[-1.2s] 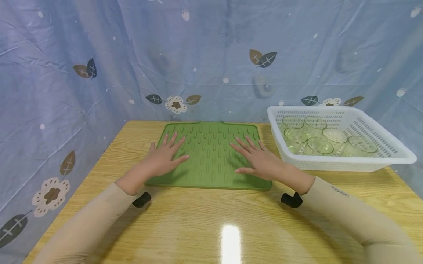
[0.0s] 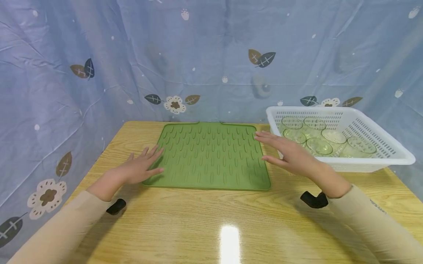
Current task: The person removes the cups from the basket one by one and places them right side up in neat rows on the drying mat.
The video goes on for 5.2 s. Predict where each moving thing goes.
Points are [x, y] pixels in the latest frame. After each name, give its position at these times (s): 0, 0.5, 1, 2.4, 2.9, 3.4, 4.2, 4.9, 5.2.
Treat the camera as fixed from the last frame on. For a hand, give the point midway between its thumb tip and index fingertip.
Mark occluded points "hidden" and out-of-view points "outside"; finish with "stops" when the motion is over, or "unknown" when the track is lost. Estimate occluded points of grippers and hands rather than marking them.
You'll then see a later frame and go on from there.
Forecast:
right hand: [259, 148] [278, 140] [300, 134] [330, 144] [329, 145] [326, 145] [320, 147] [315, 149] [316, 149]

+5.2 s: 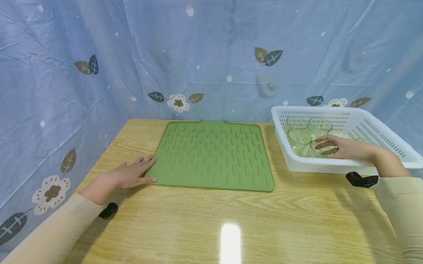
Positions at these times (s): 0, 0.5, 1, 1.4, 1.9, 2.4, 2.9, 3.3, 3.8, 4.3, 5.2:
clear green glass cup: [322, 150] [323, 148] [327, 147] [329, 144] [330, 141] [330, 136] [326, 133] [315, 128] [298, 125] [280, 125] [251, 125]
right hand: [322, 150] [327, 146] [330, 143] [331, 139] [331, 133] [331, 130] [323, 127] [315, 123] [297, 118] [279, 119] [249, 119]

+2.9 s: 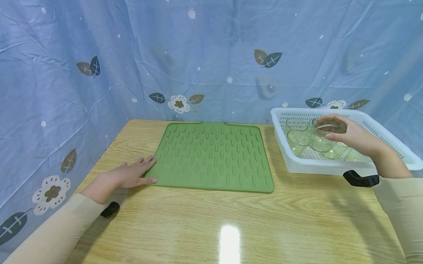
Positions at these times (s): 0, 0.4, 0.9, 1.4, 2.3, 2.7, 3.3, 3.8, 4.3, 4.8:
clear green glass cup: [325, 135] [314, 130] [297, 126] [280, 127] [251, 127] [238, 127] [224, 131] [216, 129] [206, 130] [195, 136]
right hand: [322, 129] [314, 125] [296, 119] [278, 120] [249, 120] [236, 121] [222, 123] [212, 121] [203, 122] [191, 128]

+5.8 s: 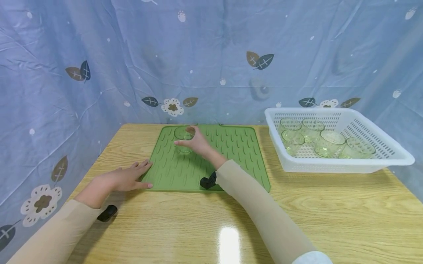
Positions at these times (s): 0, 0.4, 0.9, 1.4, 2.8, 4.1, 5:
right hand: [182, 134] [180, 135] [179, 135] [179, 135] [195, 133] [248, 121] [285, 124]

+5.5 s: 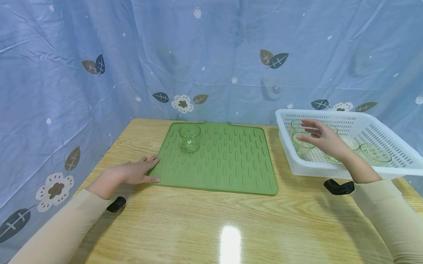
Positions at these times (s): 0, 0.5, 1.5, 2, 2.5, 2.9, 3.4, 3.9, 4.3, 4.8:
right hand: [303, 128] [307, 132] [309, 141] [308, 146] [303, 147] [302, 146] [302, 145] [301, 143] [302, 142] [309, 135]

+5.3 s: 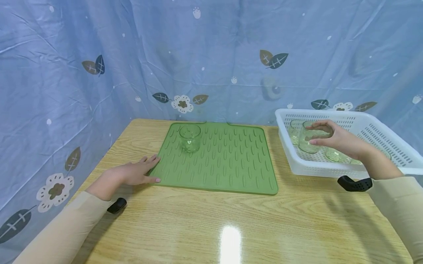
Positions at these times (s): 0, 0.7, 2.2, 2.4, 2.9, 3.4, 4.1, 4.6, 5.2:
clear green glass cup: [312, 137] [309, 134] [270, 132] [261, 133] [239, 138] [228, 141] [224, 142] stops
right hand: [314, 134] [308, 130] [268, 127] [260, 128] [237, 133] [225, 137] [221, 137] [218, 138] [221, 138]

